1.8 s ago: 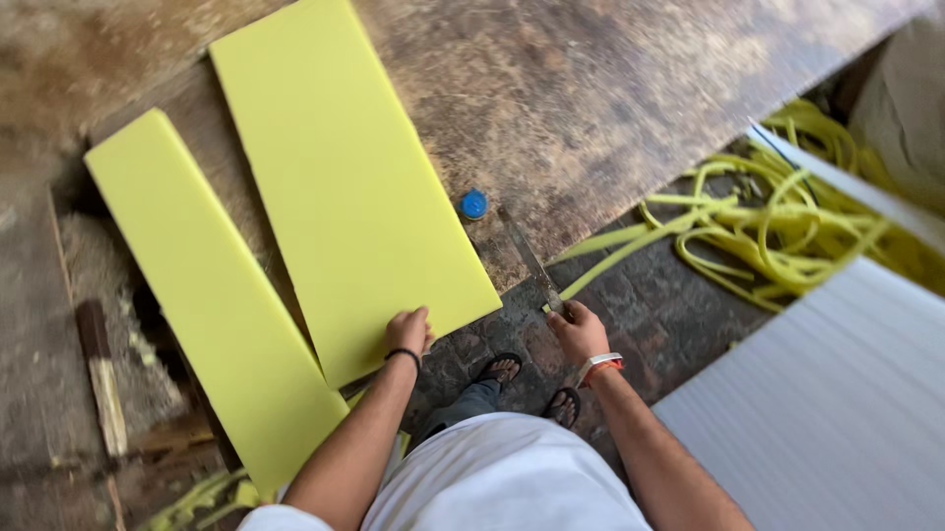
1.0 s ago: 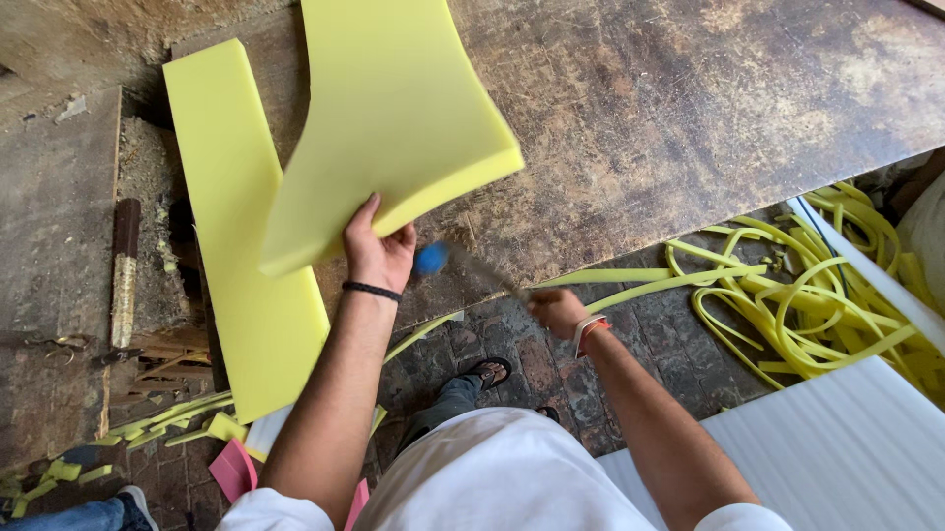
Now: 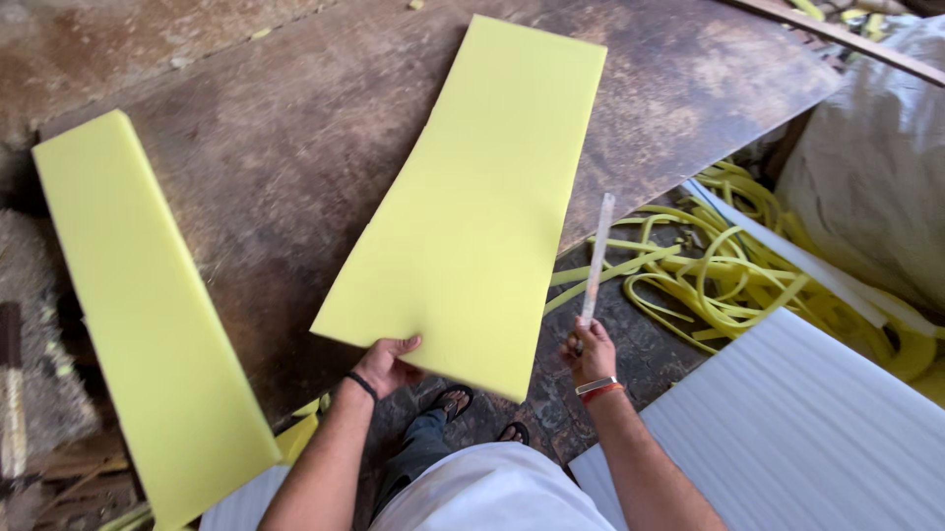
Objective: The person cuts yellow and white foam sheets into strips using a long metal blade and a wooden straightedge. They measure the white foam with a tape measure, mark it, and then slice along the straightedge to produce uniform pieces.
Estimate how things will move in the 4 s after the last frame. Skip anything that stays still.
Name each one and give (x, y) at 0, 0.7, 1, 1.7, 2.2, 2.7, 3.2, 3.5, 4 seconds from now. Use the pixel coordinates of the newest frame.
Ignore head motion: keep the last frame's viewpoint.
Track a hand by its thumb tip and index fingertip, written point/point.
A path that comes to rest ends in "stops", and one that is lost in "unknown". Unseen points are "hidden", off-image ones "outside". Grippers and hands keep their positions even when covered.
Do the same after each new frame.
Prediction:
wide yellow foam sheet: (480, 207) (557, 183) (566, 173) (556, 165) (575, 143) (598, 125) (605, 127) (602, 129) (617, 133)
long metal blade: (598, 263) (576, 239) (576, 235) (712, 234) (716, 200) (720, 160) (727, 143) (688, 175) (679, 168)
left hand: (416, 336)/(422, 335) (434, 244)/(420, 233) (438, 235)/(422, 229) (573, 228)/(574, 196) (668, 182)/(687, 150) (698, 152)/(711, 130) (700, 155)/(712, 133) (699, 157)/(710, 134) (725, 139)/(723, 104)
right hand: (578, 319)/(576, 321) (555, 281)/(554, 281) (555, 280)/(555, 278) (675, 275)/(667, 269) (689, 246)/(679, 242) (691, 203)/(679, 200) (689, 186)/(676, 188) (663, 211)/(649, 214) (653, 211)/(640, 217)

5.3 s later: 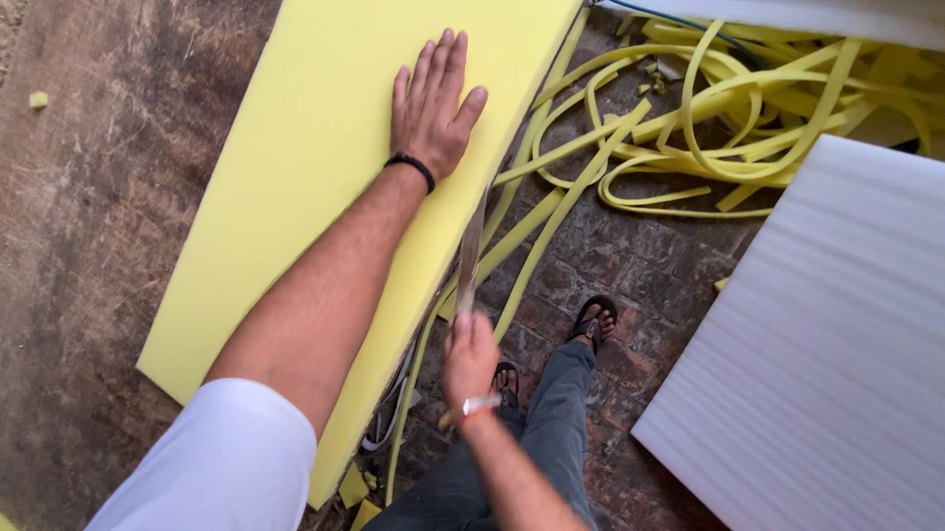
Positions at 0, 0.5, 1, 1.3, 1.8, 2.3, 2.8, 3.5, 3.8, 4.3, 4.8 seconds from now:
wide yellow foam sheet: (354, 170) (353, 178) (361, 164) (354, 174) (338, 197) (349, 185) (334, 209) (372, 134) (357, 136) (506, 149) outside
long metal blade: (472, 236) (460, 241) (434, 288) (412, 321) (381, 394) (368, 414) (351, 403) (472, 445) (556, 482) outside outside
left hand: (490, 82)/(462, 18) (452, 153)/(438, 82) (412, 283)/(402, 228) (411, 275)/(378, 209) (370, 260)/(323, 183) (343, 379)/(334, 321) (241, 377)/(267, 298) (288, 427)/(276, 383) (255, 371)/(284, 355) outside outside
right hand: (464, 311)/(453, 327) (458, 331)/(444, 344) (429, 377)/(417, 386) (405, 414)/(398, 420) (375, 471)/(372, 474) (363, 491)/(359, 494) (353, 472)/(346, 485) (491, 523)/outside outside outside outside

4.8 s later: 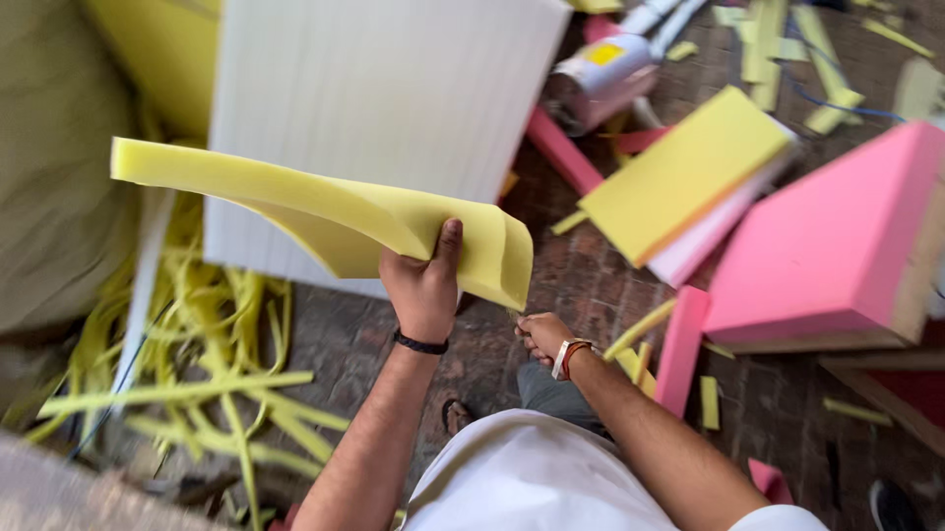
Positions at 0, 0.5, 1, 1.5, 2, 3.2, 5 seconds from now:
wide yellow foam sheet: (354, 221) (650, 96) (685, 178) stops
long metal blade: (515, 311) (740, 188) (773, 233) (611, 93) (511, 49) outside hidden
thick white ribbed foam sheet: (369, 111) (369, 111) (369, 111) (369, 111) (369, 111) (364, 68) (335, 116)
left hand: (454, 220)/(443, 224) (679, 165)/(667, 166) (584, 256)/(578, 264) (475, 213)/(477, 219) (434, 159)/(438, 166) (411, 15)/outside (452, 17)/(433, 4)
right hand: (523, 321)/(521, 332) (749, 207)/(738, 213) (752, 259)/(739, 260) (591, 156)/(589, 148) (525, 97)/(524, 110) (400, 8)/(394, 26) unknown

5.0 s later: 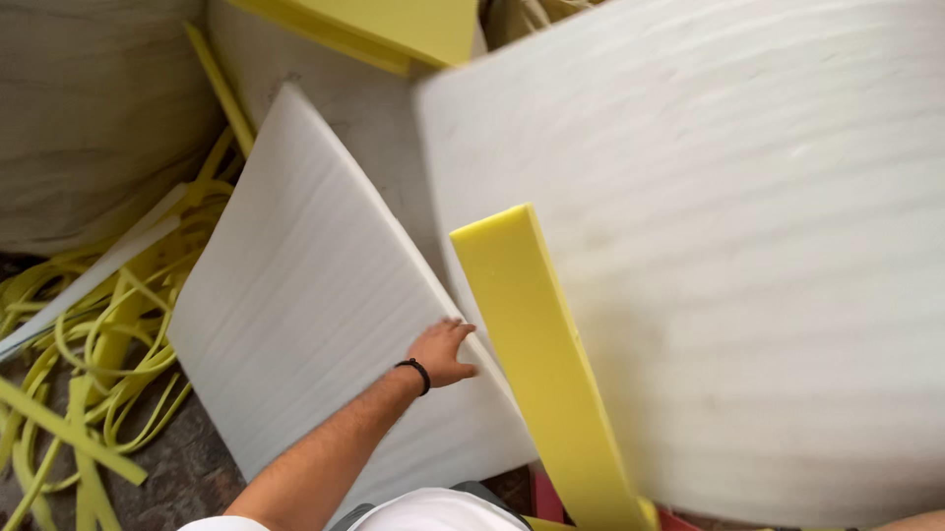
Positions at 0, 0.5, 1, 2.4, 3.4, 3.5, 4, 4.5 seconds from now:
long metal blade: hidden hidden hidden (577, 370) outside outside outside outside
thick white ribbed foam sheet: (325, 317) (337, 325) (338, 300) (202, 383) stops
large white foam sheet: hidden hidden (851, 294) (322, 207) outside outside outside outside
left hand: (470, 371)/(471, 329) (513, 387)/(502, 391) (509, 310)/(504, 321) (30, 381)/outside outside outside outside outside

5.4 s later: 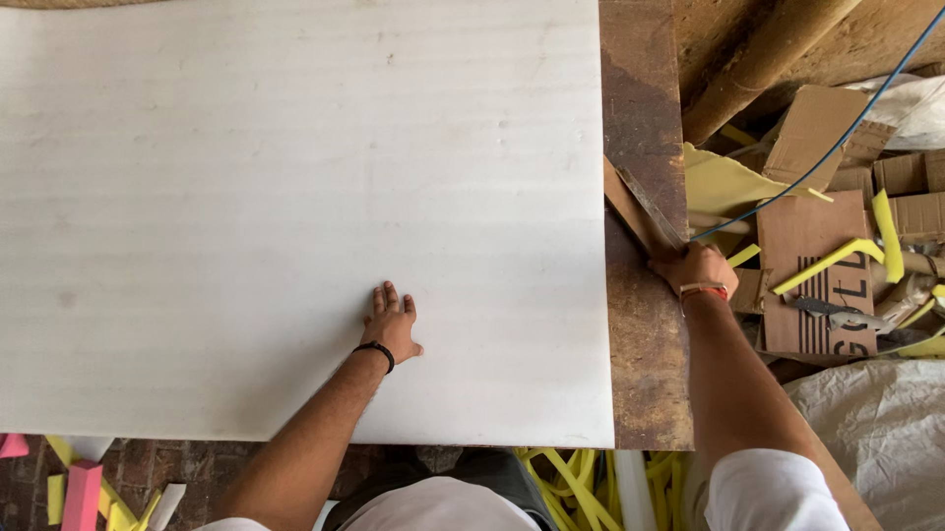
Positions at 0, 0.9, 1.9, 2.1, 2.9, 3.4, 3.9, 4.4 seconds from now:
long metal blade: (650, 209) (445, 297) (206, 215) (116, 281) outside outside outside outside
long wooden straightedge: (709, 302) (420, 238) (199, 198) (199, 198) (199, 198) hidden hidden hidden
left hand: (419, 351)/(407, 296) (387, 359)/(391, 324) (100, 413)/(100, 402) (70, 429)/(75, 419) outside outside outside outside
right hand: (652, 262)/(684, 254) (463, 341)/(491, 334) (236, 261)/(254, 247) (156, 312)/(169, 299) outside outside outside outside

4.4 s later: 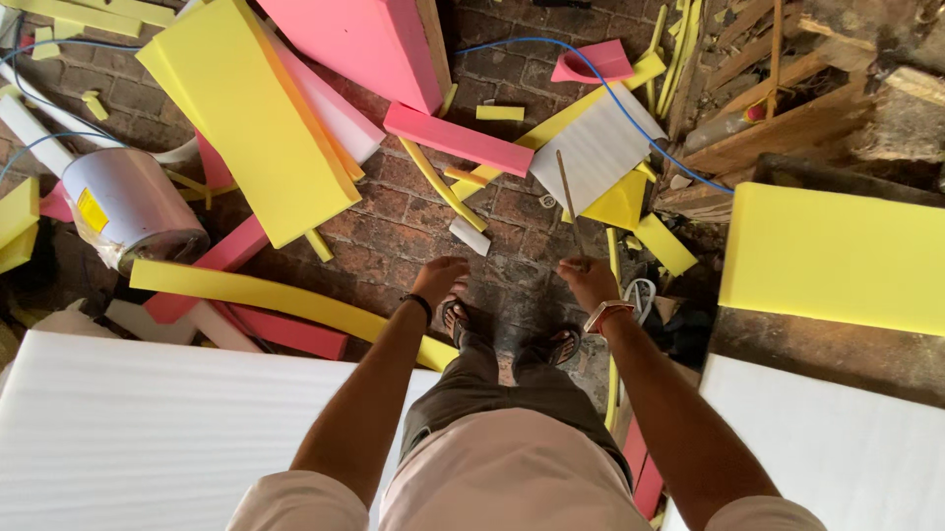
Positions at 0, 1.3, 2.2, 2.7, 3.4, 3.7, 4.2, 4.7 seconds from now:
long metal blade: (570, 209) (535, 189) (600, 216) (769, 353) outside outside (858, 489) outside
blue tape measure: hidden hidden (544, 263) (666, 372) (735, 385) (814, 281) (831, 18) (768, 402)
left hand: (466, 265)/(468, 261) (492, 234)/(494, 226) (557, 282)/(562, 248) (654, 393)/(676, 374) (748, 401)/(742, 400) (824, 298)/(820, 296) (859, 30)/(855, 28) (772, 412)/(763, 414)
right hand: (560, 266)/(563, 264) (548, 215)/(555, 197) (558, 265)/(559, 276) (683, 388)/(686, 400) (743, 519)/(736, 514) (773, 494)/(760, 486) (777, 445)/(771, 442) outside

